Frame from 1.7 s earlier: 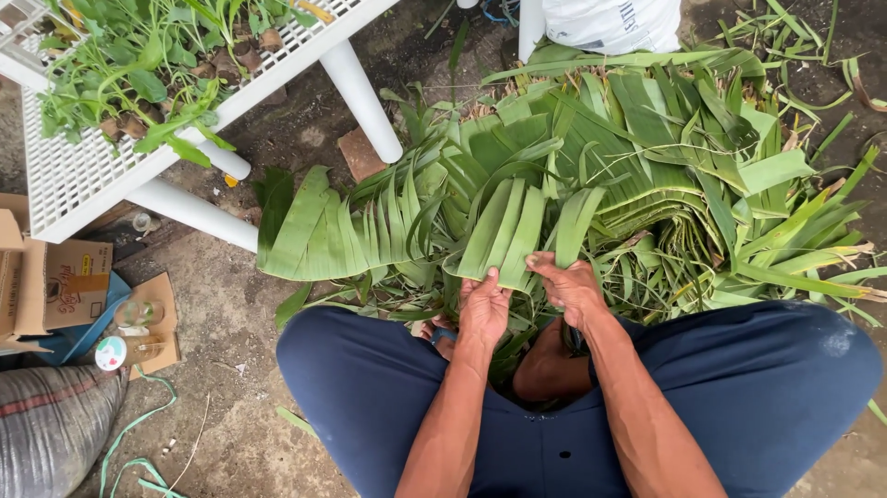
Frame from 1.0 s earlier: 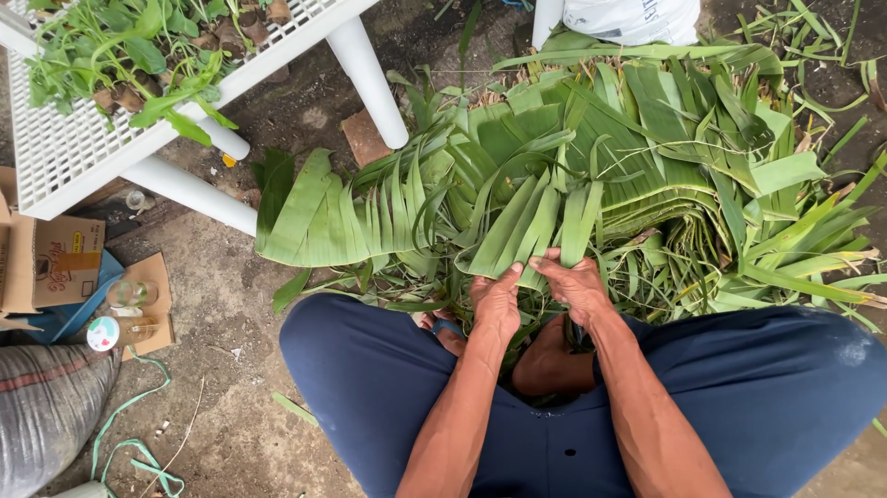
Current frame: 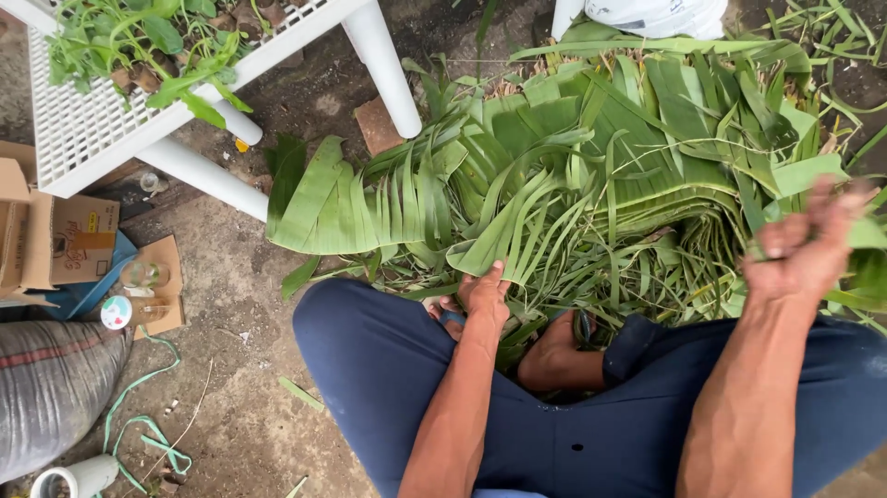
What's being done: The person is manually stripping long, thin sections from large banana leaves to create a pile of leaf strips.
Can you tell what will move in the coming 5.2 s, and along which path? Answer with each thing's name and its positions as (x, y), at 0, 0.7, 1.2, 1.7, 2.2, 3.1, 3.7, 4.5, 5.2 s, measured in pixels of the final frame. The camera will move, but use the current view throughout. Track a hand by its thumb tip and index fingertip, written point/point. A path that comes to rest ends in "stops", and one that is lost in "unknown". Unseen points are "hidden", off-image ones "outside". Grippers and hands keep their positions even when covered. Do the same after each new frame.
large split banana leaf: (502, 232) (520, 224) (501, 220) (495, 226) (513, 230) (510, 217) (520, 231) (528, 215) (536, 213)
bunch of banana leaf strips: (832, 228) (593, 217) (661, 203) (812, 229) (581, 230) (660, 220) (594, 221) (632, 221) (606, 222)
left hand: (499, 263)/(467, 273) (519, 267)/(507, 259) (514, 256)/(508, 251) (505, 270)/(492, 266) (530, 263)/(514, 261) (516, 255)/(521, 248) (523, 259)/(528, 257) stops
right hand: (853, 193)/(849, 184) (544, 244)/(550, 250) (627, 210)/(629, 221) (863, 192)/(833, 207) (540, 248)/(544, 260) (632, 215)/(623, 222) (544, 247)/(553, 251) (592, 242)/(592, 237) (545, 258)/(565, 254)

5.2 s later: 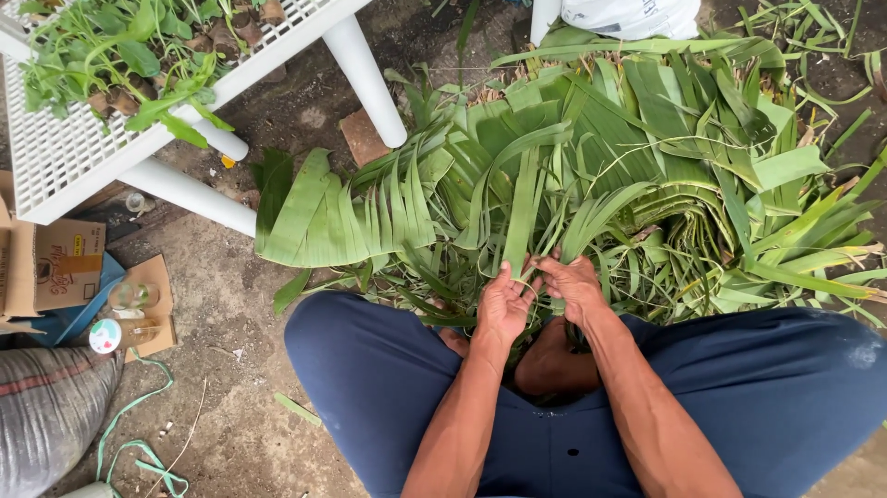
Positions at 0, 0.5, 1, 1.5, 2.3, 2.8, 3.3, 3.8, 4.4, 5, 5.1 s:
large split banana leaf: (521, 219) (516, 226) (524, 225) (530, 226) (526, 226) (529, 227) (507, 239) (523, 233) (509, 224) (524, 225) (528, 229)
bunch of banana leaf strips: (589, 225) (619, 222) (571, 226) (572, 222) (565, 225) (564, 226) (770, 193) (573, 226) (664, 211) (589, 220) (584, 217)
left hand: (510, 261)/(516, 259) (504, 270)/(507, 274) (512, 265)/(512, 268) (515, 266)/(514, 266) (514, 264)/(508, 258) (515, 264)/(510, 260) (484, 264)/(495, 261) (503, 264)/(507, 269) (495, 272)/(511, 265) (511, 268)/(524, 264) (516, 267)/(528, 264)
right hand: (531, 263)/(550, 259) (585, 232)/(570, 240) (524, 259)/(539, 271) (524, 257)/(533, 252) (519, 264)/(527, 260) (522, 266)/(528, 260) (754, 167)/(758, 163) (523, 257)/(534, 267) (612, 215)/(611, 222) (554, 240)/(552, 239) (542, 237)/(545, 249)

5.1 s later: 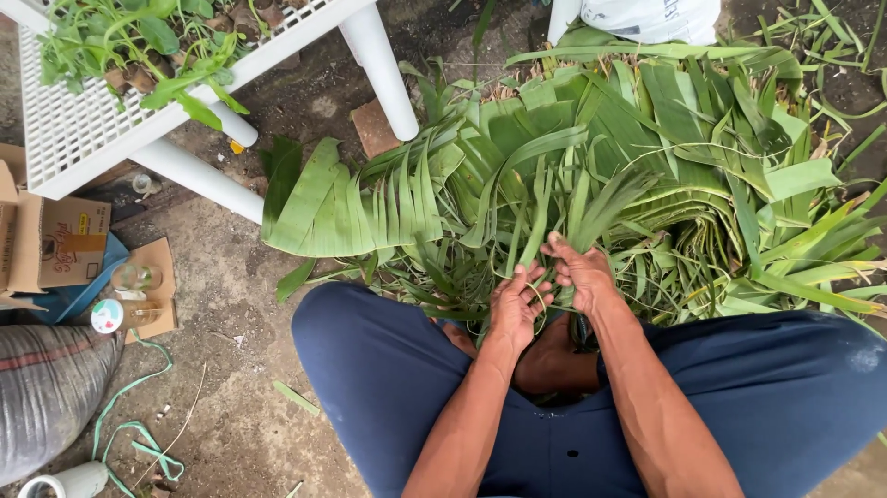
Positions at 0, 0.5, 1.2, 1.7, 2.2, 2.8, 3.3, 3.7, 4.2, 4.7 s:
large split banana leaf: (535, 228) (540, 234) (553, 233) (571, 238) (512, 211) (517, 220) (515, 227) (522, 226) (527, 233) (523, 241)
bunch of banana leaf strips: (593, 219) (601, 221) (738, 228) (613, 245) (613, 242) (678, 257) (617, 237) (637, 235) (647, 227) (585, 225)
left hand: (522, 266)/(533, 264) (515, 252)/(539, 278) (541, 257)/(565, 259) (559, 256)/(573, 262) (527, 252)/(555, 293) (510, 247)/(521, 240) (508, 255)/(519, 245) (526, 252)/(540, 245) (534, 264)/(535, 255) (530, 268)/(531, 269)
right hand: (550, 237)/(552, 249) (555, 250)/(569, 251) (703, 232)/(702, 234) (578, 284)/(581, 282) (578, 284)/(580, 280) (660, 238)/(636, 240) (570, 238)/(565, 255) (594, 230)/(592, 239) (619, 222)/(615, 234) (546, 251)/(553, 253)

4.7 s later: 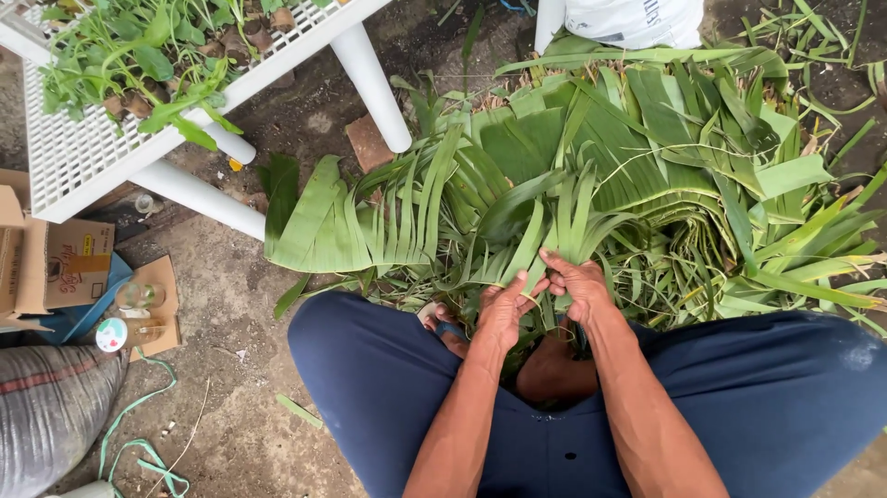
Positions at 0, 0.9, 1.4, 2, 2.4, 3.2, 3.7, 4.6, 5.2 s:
large split banana leaf: (518, 246) (502, 248) (491, 265) (511, 259) (505, 260) stops
bunch of banana leaf strips: (577, 228) (711, 219) (571, 218) (636, 216) (574, 230) (575, 226) (570, 225) (567, 226) (829, 94)
left hand: (525, 273)/(526, 274) (493, 277)/(497, 278) (503, 285)/(505, 288) (509, 280)/(514, 285) (520, 274)/(513, 287) (517, 276)/(509, 280) (521, 282)/(509, 284) (513, 281)/(504, 280) (505, 284)/(481, 301)
right hand: (540, 255)/(547, 258) (691, 203)/(680, 204) (519, 235)/(521, 242) (587, 245)/(581, 255) (528, 277)/(534, 284) (530, 278)/(535, 270) (534, 277)/(540, 282) (531, 276)/(538, 281) (787, 78)/(779, 81)

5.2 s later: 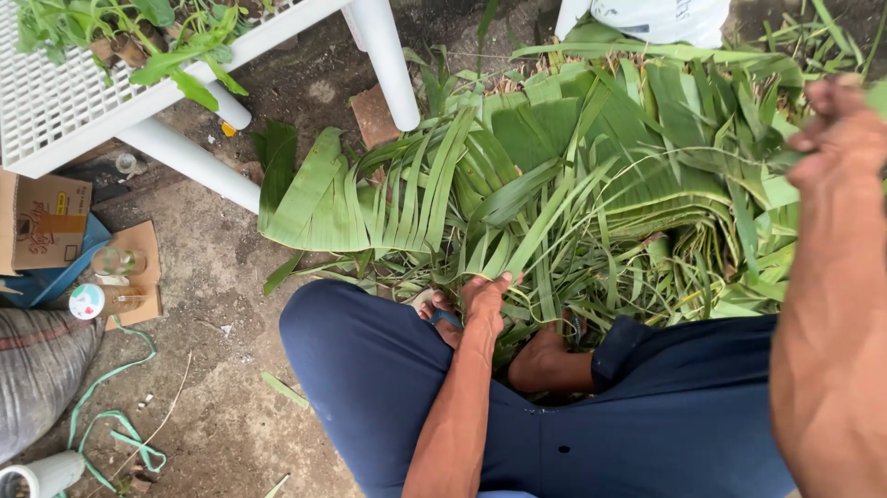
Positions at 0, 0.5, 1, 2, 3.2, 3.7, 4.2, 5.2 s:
large split banana leaf: (504, 249) (507, 254) (489, 247) (514, 233) (504, 223) (504, 223) (508, 222) (523, 213)
bunch of banana leaf strips: (870, 104) (595, 223) (623, 230) (598, 211) (617, 232) (606, 227) (580, 225) (694, 225)
left hand: (509, 274)/(483, 289) (520, 276)/(509, 277) (503, 265)/(509, 262) (525, 264)/(523, 256) (517, 258)/(518, 257) (518, 262)/(520, 261) (517, 270)/(515, 271) (514, 255)/(513, 267)
right hand: (829, 83)/(819, 86) (538, 253)/(539, 268) (582, 239)/(583, 236) (560, 230)/(557, 237) (594, 228)/(588, 228) (563, 241)/(566, 242) (537, 249)/(537, 261) (673, 216)/(671, 225)

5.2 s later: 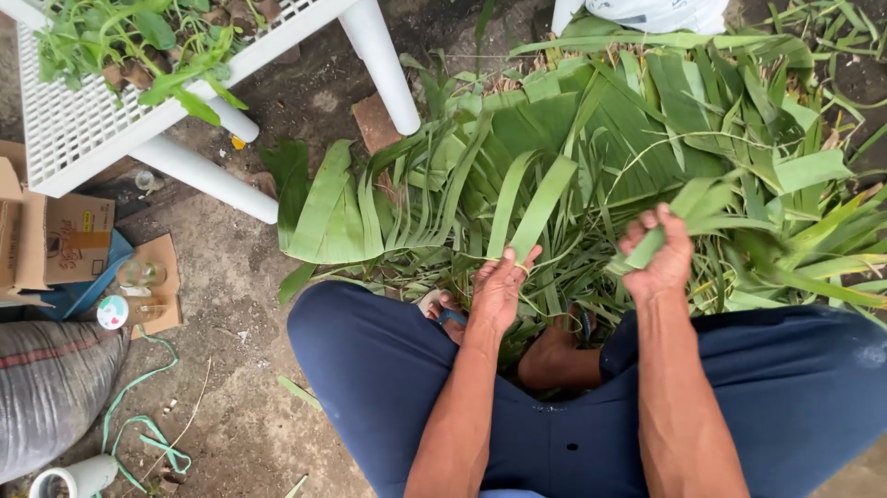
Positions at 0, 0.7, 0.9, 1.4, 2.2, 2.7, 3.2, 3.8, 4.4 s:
large split banana leaf: (518, 210) (520, 213) (517, 213) (519, 214) (501, 216) (510, 227) (520, 217) (508, 215) (530, 217)
bunch of banana leaf strips: (686, 214) (580, 216) (577, 216) (577, 220) (813, 211) (579, 218) (586, 219) (721, 196) (603, 219)
left hand: (511, 253)/(510, 264) (509, 255)/(508, 260) (520, 254)/(517, 251) (523, 256)/(520, 250) (492, 244)/(504, 239) (519, 253)/(518, 250) (511, 249)/(522, 248) (504, 251)/(507, 250) (516, 259)/(518, 256)
right hand: (664, 206)/(663, 216) (537, 249)/(542, 248) (535, 249)/(540, 246) (538, 256)/(540, 254) (751, 176)/(740, 183) (532, 246)/(540, 247) (541, 239)/(547, 239) (695, 190)/(698, 191) (559, 225)/(555, 236)

